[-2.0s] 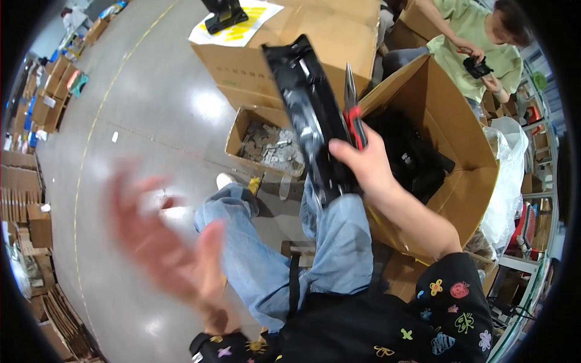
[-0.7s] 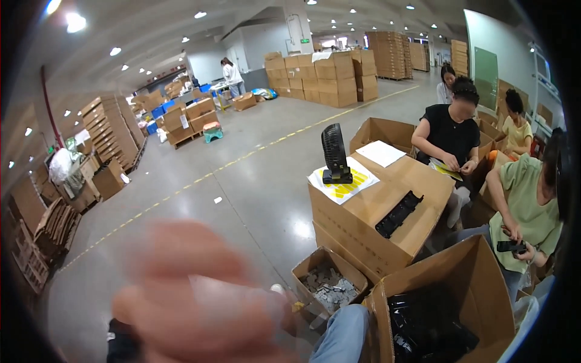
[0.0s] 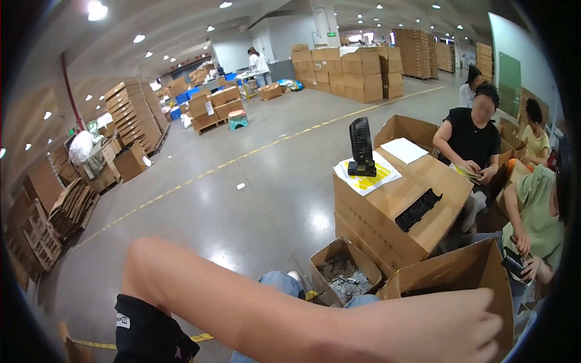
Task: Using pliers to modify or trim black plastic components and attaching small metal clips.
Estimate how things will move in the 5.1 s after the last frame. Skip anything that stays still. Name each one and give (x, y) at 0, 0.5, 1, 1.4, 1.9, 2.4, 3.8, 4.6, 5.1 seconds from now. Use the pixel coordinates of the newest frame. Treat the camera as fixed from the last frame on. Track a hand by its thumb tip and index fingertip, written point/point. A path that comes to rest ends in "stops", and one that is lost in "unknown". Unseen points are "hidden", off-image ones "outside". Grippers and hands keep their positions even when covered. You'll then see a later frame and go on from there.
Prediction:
red and black needle-nose pliers: hidden (473, 340) (359, 274) (363, 269) (368, 263) (372, 258) (309, 324) (301, 328) (306, 328)
long black plastic panel: hidden hidden (320, 230) (320, 248) (318, 249) (309, 245) (298, 278) (287, 284) (294, 285)
left hand: (441, 359)/(450, 348) (360, 294)/(363, 294) (322, 231)/(328, 226) (322, 252)/(323, 253) (320, 254)/(321, 250) (318, 251)/(317, 246) (301, 288)/(303, 283) (291, 295)/(294, 292) (297, 297)/(296, 293)
right hand: (397, 355)/(404, 347) (456, 343)/(466, 340) (352, 273)/(356, 273) (346, 294)/(361, 281) (348, 301)/(354, 299) (366, 255)/(365, 254) (300, 352)/(299, 339) (293, 344)/(296, 347) (300, 347)/(292, 338)

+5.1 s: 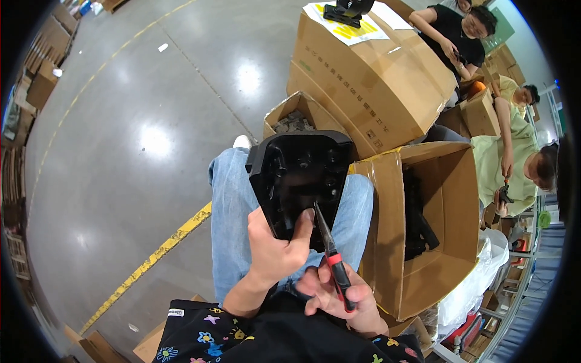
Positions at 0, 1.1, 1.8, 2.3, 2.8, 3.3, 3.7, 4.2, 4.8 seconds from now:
red and black needle-nose pliers: (333, 258) (357, 215) (465, 153) (328, 240) (315, 243) (307, 247) (316, 257) (309, 264) (323, 242)
long black plastic panel: (300, 188) (265, 188) (319, 225) (310, 170) (317, 170) (315, 177) (313, 174) (303, 179) (291, 175)
left hand: (310, 210)/(307, 203) (268, 198)/(264, 188) (275, 193)/(325, 194) (267, 186)/(307, 168) (278, 203)/(284, 158) (272, 200)/(290, 175) (275, 222)/(283, 180) (268, 232)/(289, 188) (259, 234)/(263, 189)
right hand: (340, 294)/(313, 275) (375, 217)/(367, 199) (451, 170)/(451, 157) (393, 286)/(320, 275) (357, 276)/(319, 282) (324, 288)/(310, 282) (346, 293)/(304, 271) (347, 289)/(312, 290) (336, 256)/(338, 239)

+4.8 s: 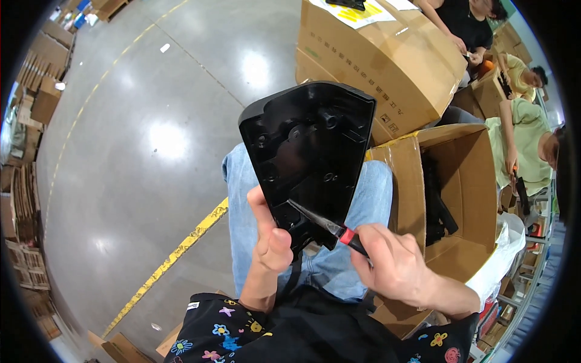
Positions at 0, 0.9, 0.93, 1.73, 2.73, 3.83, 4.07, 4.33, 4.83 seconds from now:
red and black needle-nose pliers: (345, 235) (359, 196) (359, 197) (398, 173) (414, 203) (455, 198) (365, 168) (333, 114) hidden
long black plastic panel: (308, 165) (310, 162) (315, 162) (343, 144) (411, 38) hidden hidden hidden hidden
long black plastic panel: hidden hidden hidden hidden hidden (458, 154) (348, 109) (260, 86) (245, 90)
left hand: (279, 231)/(281, 183) (268, 184)/(293, 154) (273, 183)/(295, 154) (349, 165)/(342, 130) (288, 136)/(291, 145) (370, 142)/(384, 163) (342, 110)/(352, 111) (264, 86)/(266, 79) (245, 94)/(252, 92)
right hand: (359, 249)/(361, 232) (322, 237)/(350, 189) (325, 234)/(352, 189) (374, 193)/(392, 163) (413, 205)/(417, 203) (451, 185)/(455, 172) (360, 155)/(370, 142) (331, 116)/(338, 119) (332, 153)/(334, 153)

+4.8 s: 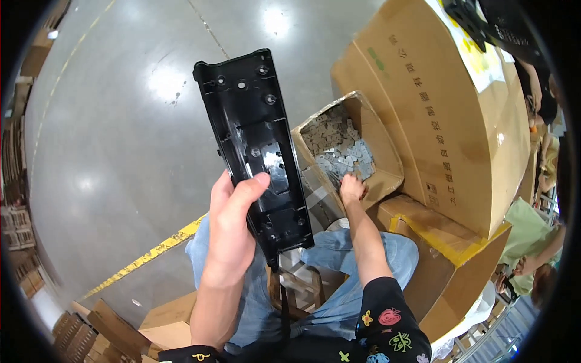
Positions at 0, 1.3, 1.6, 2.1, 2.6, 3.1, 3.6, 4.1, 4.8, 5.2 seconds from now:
red and black needle-nose pliers: hidden outside (408, 352) outside outside outside (258, 278) (263, 280) stops
long black plastic panel: (256, 154) outside (338, 348) (336, 339) (355, 360) (252, 348) (247, 303) (224, 294) (233, 300) (234, 303)
small cardboard box of metal clips: (347, 152) (347, 152) (347, 152) (347, 152) (347, 152) (347, 152) (347, 152) (347, 152) (346, 154) (335, 161)
left hand: (256, 176)/(269, 152) outside (355, 353)/(363, 345) (344, 346)/(346, 340) outside (277, 356)/(275, 342) (245, 304)/(251, 295) (256, 309)/(272, 292) (255, 309)/(269, 309) (227, 290)/(266, 314)
right hand: (347, 178)/(349, 177) outside (377, 362)/(406, 357) outside outside outside (352, 168)/(366, 154) (317, 164)/(342, 144) (307, 173)/(328, 156) (302, 174)/(320, 162)

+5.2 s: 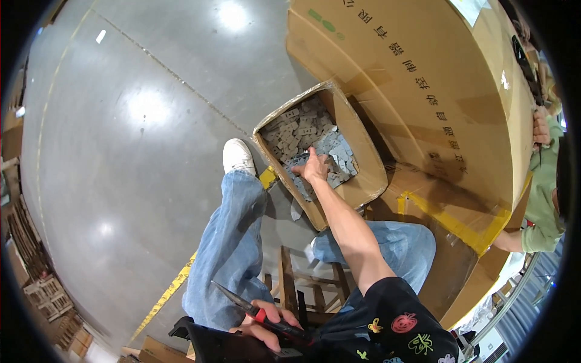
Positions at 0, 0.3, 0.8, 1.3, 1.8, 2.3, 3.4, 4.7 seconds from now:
red and black needle-nose pliers: (260, 315) (259, 312) (260, 303) (265, 294) (261, 294) (286, 305) (307, 312) outside
long black plastic panel: (231, 346) (239, 345) (224, 306) (220, 292) (206, 287) (272, 319) (286, 322) outside
small cardboard box of metal clips: (319, 152) (322, 152) (330, 164) (318, 160) (306, 165) (311, 181) stops
handful of metal clips: hidden (304, 157) (307, 174) (281, 174) (280, 172) (302, 181) (509, 86) (559, 207)
left hand: (222, 334)/(265, 351) (261, 344)/(272, 345) (273, 324)/(268, 307) (274, 320)/(272, 296) (269, 316)/(266, 293) (285, 323)/(281, 299) (299, 326)/(294, 298) outside
right hand: (293, 169)/(308, 150) (295, 164)/(309, 154) (296, 186)/(302, 166) (277, 191)/(285, 170) (267, 187)/(271, 173) (302, 184)/(314, 168) (513, 108)/(514, 74) outside

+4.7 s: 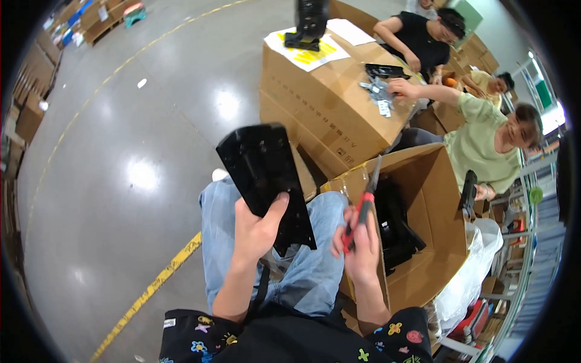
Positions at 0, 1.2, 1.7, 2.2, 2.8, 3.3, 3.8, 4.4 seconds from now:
red and black needle-nose pliers: (367, 199) (291, 263) (305, 263) (298, 266) (321, 212) (369, 176) (330, 207) (266, 251)
long black plastic panel: (271, 186) (250, 200) (260, 203) (251, 208) (233, 202) (247, 207) (257, 201) (249, 185)
left hand: (285, 200)/(288, 183) (262, 220)/(261, 214) (270, 222)/(266, 212) (270, 225)/(264, 214) (241, 211)/(237, 205) (225, 236)/(245, 197) (250, 194)/(265, 173) (220, 224)/(243, 188)
right hand: (360, 225)/(349, 225) (290, 294)/(288, 287) (314, 290)/(288, 275) (300, 293)/(279, 260) (337, 224)/(319, 203) (357, 194)/(358, 171) unknown

